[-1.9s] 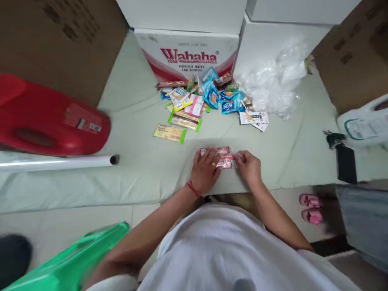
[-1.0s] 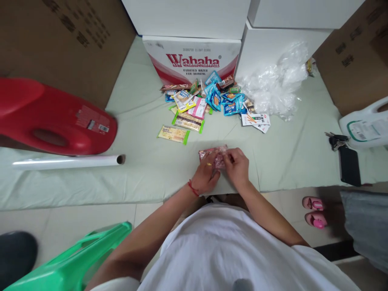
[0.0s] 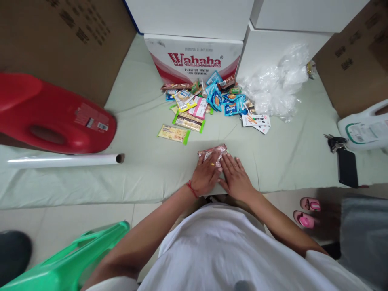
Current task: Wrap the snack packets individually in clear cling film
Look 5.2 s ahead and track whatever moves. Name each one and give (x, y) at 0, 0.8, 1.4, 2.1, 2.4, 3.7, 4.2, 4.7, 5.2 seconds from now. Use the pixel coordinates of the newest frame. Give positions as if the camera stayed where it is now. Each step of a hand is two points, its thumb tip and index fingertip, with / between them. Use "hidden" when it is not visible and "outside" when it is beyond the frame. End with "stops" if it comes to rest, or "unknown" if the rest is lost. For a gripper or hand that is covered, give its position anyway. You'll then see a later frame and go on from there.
red snack packet bundle in film: (214, 155) (211, 156) (214, 156) (220, 167) (225, 164) (312, 78) stops
clear cling film sheet: hidden hidden hidden hidden hidden hidden (275, 103) (287, 108) (271, 119)
left hand: (220, 169)/(221, 152) (194, 171)/(207, 159) (210, 158)/(211, 154) (223, 157)/(220, 158) (229, 155)/(223, 155) (176, 170)/(178, 166) (178, 170)/(182, 166) (179, 170)/(183, 167) (219, 149)/(215, 145)
right hand: (219, 177)/(219, 158) (221, 167)/(208, 160) (216, 162)/(210, 156) (228, 172)/(227, 166) (236, 168)/(234, 161) unknown

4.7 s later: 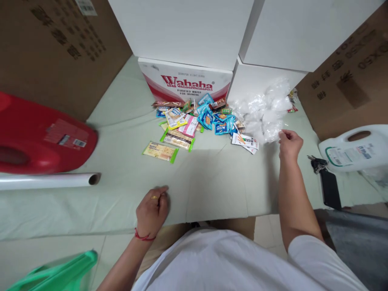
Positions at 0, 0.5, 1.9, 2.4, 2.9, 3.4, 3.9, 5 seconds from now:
clear cling film sheet: (273, 131) (259, 142) (248, 135) (261, 162) (276, 144) (232, 156) (222, 162) (212, 171)
crumpled clear cling film piece: hidden hidden (219, 159) (233, 143) (247, 123) hidden hidden hidden
left hand: (162, 194)/(168, 190) (207, 172)/(203, 167) (216, 164)/(214, 163) (226, 146)/(229, 147) (254, 127)/(243, 118) (225, 169)/(221, 161) (218, 165)/(217, 168) (203, 155)/(202, 164)
right hand: (277, 131)/(279, 131) (268, 138)/(267, 139) (250, 137)/(249, 141) (262, 165)/(262, 167) (279, 136)/(281, 139) (234, 157)/(235, 161) (225, 164)/(226, 163) (223, 170)/(224, 169)

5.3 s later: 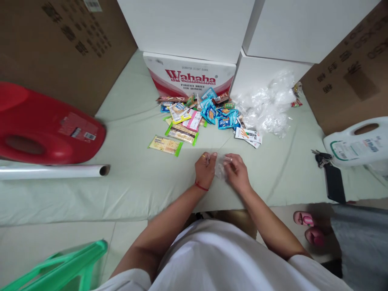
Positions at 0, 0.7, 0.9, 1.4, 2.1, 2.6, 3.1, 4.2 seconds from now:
clear cling film sheet: (220, 167) (239, 167) (232, 171) (245, 169) (237, 175) (237, 176) (236, 178) (229, 170)
left hand: (216, 151)/(210, 163) (223, 164)/(223, 167) (235, 174)/(234, 172) (226, 170)/(224, 173) (220, 178)/(222, 166) (220, 178)/(222, 172) (210, 174)/(222, 164) (206, 158)/(200, 165)
right hand: (225, 163)/(225, 158) (246, 155)/(243, 161) (240, 158)/(236, 164) (255, 156)/(252, 163) (259, 159)/(257, 164) (261, 161)/(258, 165) (259, 160)/(258, 165) (258, 157)/(257, 162)

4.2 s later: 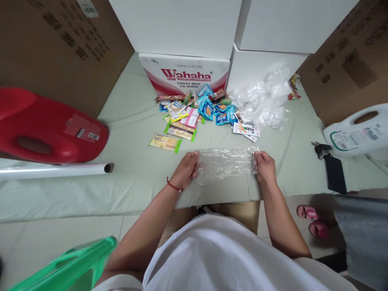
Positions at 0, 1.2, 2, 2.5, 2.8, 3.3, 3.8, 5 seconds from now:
clear cling film sheet: (226, 164) (227, 156) (232, 157) (225, 161) (219, 171) (218, 175) (224, 176) (214, 165)
left hand: (202, 152)/(198, 159) (209, 168)/(211, 172) (230, 177)/(226, 177) (205, 157)/(207, 161) (190, 158)/(191, 162) (198, 166)/(198, 171) (221, 167)/(220, 161) (183, 149)/(183, 150)
right hand: (255, 150)/(254, 155) (264, 149)/(264, 151) (232, 167)/(234, 168) (238, 169)/(240, 169) (248, 170)/(250, 169) (234, 164)/(233, 167) (226, 163)/(232, 171) (242, 134)/(241, 137)

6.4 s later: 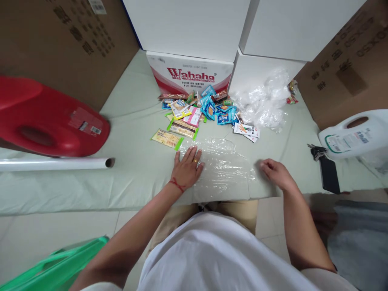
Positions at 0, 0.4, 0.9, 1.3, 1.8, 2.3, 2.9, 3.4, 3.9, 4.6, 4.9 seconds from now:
green-edged snack packet with brown stripe: (183, 129) (183, 129) (183, 129) (183, 129) (183, 129) (183, 129) (183, 129) (181, 128) (194, 118) (168, 132) (166, 140)
left hand: (202, 164)/(203, 151) (202, 164)/(203, 150) (202, 164)/(204, 151) (201, 162)/(201, 149) (189, 160)/(191, 150) (182, 167)/(185, 161) (193, 156)/(199, 148) (194, 157)/(199, 148) (194, 157)/(199, 149) stops
right hand: (258, 166)/(259, 168) (233, 148)/(234, 142) (229, 132)/(234, 131) (217, 174)/(209, 168) (229, 185)/(222, 177) (252, 174)/(251, 164) (245, 145)/(243, 147) (183, 132)/(195, 124) (195, 117)/(195, 121) (172, 128)/(172, 128) (165, 145)/(167, 135)

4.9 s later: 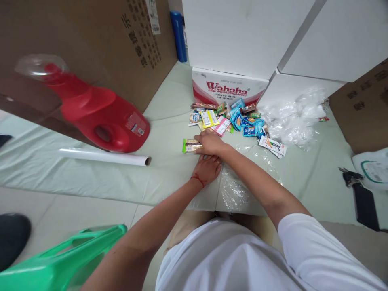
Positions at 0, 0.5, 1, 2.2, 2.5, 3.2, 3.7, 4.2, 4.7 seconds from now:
clear cling film sheet: (244, 178) (246, 176) (244, 176) (240, 170) (248, 172) (248, 171) (246, 169) (250, 167) (245, 160)
green-edged snack packet with brown stripe: (195, 145) (194, 144) (236, 137) (241, 167) (244, 165) stops
yellow snack packet with green ends: (195, 150) (193, 148) (234, 141) (241, 171) (244, 169) stops
left hand: (220, 165)/(222, 159) (220, 166)/(219, 156) (225, 171)/(225, 157) (219, 172)/(222, 153) (242, 195)/(245, 174) (224, 188)/(224, 182) (220, 166)/(221, 160) (234, 181)/(231, 180) (220, 160)/(218, 163)
right hand: (195, 150)/(196, 141) (196, 148)/(193, 140) (235, 147)/(229, 131) (245, 173)/(238, 160) (249, 177)/(245, 157) (277, 196)/(271, 190) (279, 180)/(274, 178) (275, 167)/(272, 166) (268, 154)/(268, 155)

